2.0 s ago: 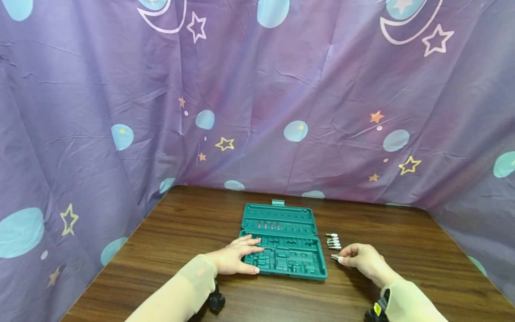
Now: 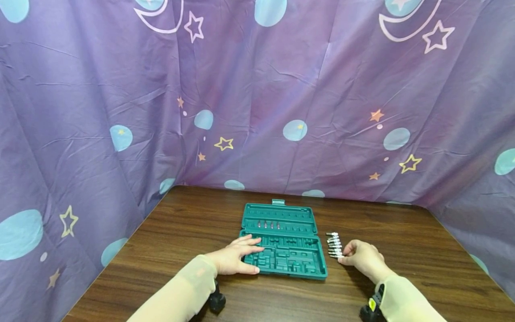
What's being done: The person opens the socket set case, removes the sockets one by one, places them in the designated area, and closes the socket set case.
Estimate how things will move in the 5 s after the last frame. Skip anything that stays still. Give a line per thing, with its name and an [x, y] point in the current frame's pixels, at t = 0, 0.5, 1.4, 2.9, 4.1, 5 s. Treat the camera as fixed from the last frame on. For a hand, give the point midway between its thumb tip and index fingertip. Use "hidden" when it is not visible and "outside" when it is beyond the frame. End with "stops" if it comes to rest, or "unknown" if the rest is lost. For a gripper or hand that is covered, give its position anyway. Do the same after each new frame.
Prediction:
small silver bit socket: [278, 226] [278, 226] [277, 227] [280, 222] [319, 238] [337, 260]
right hand: [348, 254] [323, 228] [284, 225] [285, 220] [325, 237] [345, 257]

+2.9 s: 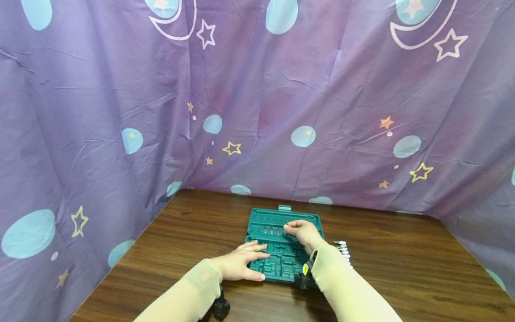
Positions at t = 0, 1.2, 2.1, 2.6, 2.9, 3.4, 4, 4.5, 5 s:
small silver bit socket: [286, 228] [327, 245] [345, 269] stops
right hand: [292, 226] [332, 244] [354, 266] [355, 268] [355, 268] [355, 267] [327, 239] [294, 222] [284, 229]

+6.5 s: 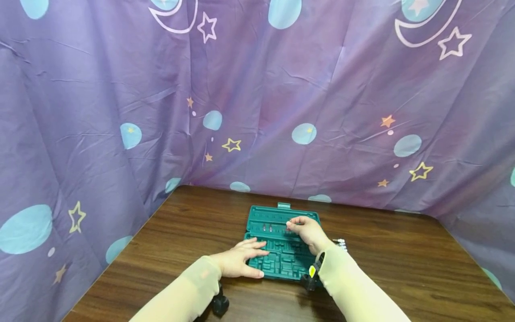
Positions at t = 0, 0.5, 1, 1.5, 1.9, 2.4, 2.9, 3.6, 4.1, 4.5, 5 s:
small silver bit socket: [288, 226] [310, 228] [334, 246] [345, 264] [347, 272] stops
right hand: [294, 223] [318, 230] [340, 245] [350, 263] [353, 270] [356, 270] [356, 272] [331, 241] [285, 223] [279, 225] [278, 227]

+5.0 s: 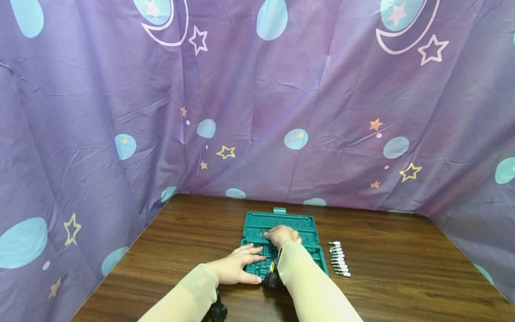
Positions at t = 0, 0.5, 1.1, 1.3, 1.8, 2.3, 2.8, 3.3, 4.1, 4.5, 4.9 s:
small silver bit socket: [266, 234] [266, 234] [267, 234] [267, 233] [272, 228] [293, 231] [323, 246] [342, 268] [344, 276] stops
right hand: [274, 231] [278, 231] [273, 231] [273, 230] [278, 226] [300, 233] [329, 246] [348, 266] [352, 275] [353, 275] [348, 265]

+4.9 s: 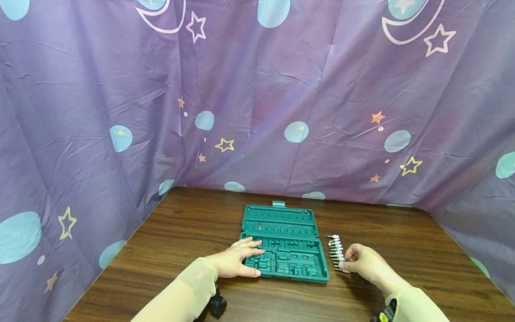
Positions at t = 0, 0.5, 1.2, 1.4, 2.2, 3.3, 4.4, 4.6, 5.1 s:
small silver bit socket: [260, 226] [260, 226] [258, 227] [258, 226] [258, 223] [290, 235] [341, 270] [343, 273] [344, 275]
right hand: [347, 259] [291, 225] [267, 224] [269, 223] [265, 221] [298, 234] [349, 267] [350, 270] [351, 273]

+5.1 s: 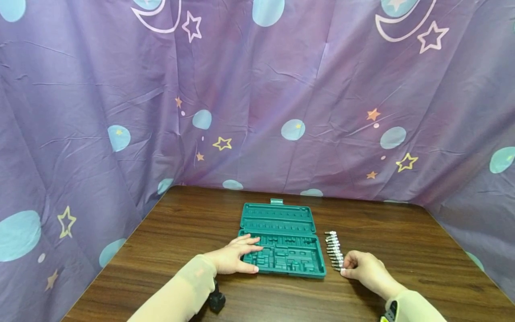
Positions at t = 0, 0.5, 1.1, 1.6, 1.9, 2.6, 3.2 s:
green plastic socket set case: [280, 238] [280, 238] [280, 238] [280, 238] [281, 238] [282, 234] [283, 250]
right hand: [348, 268] [348, 267] [340, 244] [317, 205] [313, 205] [316, 192] [321, 229]

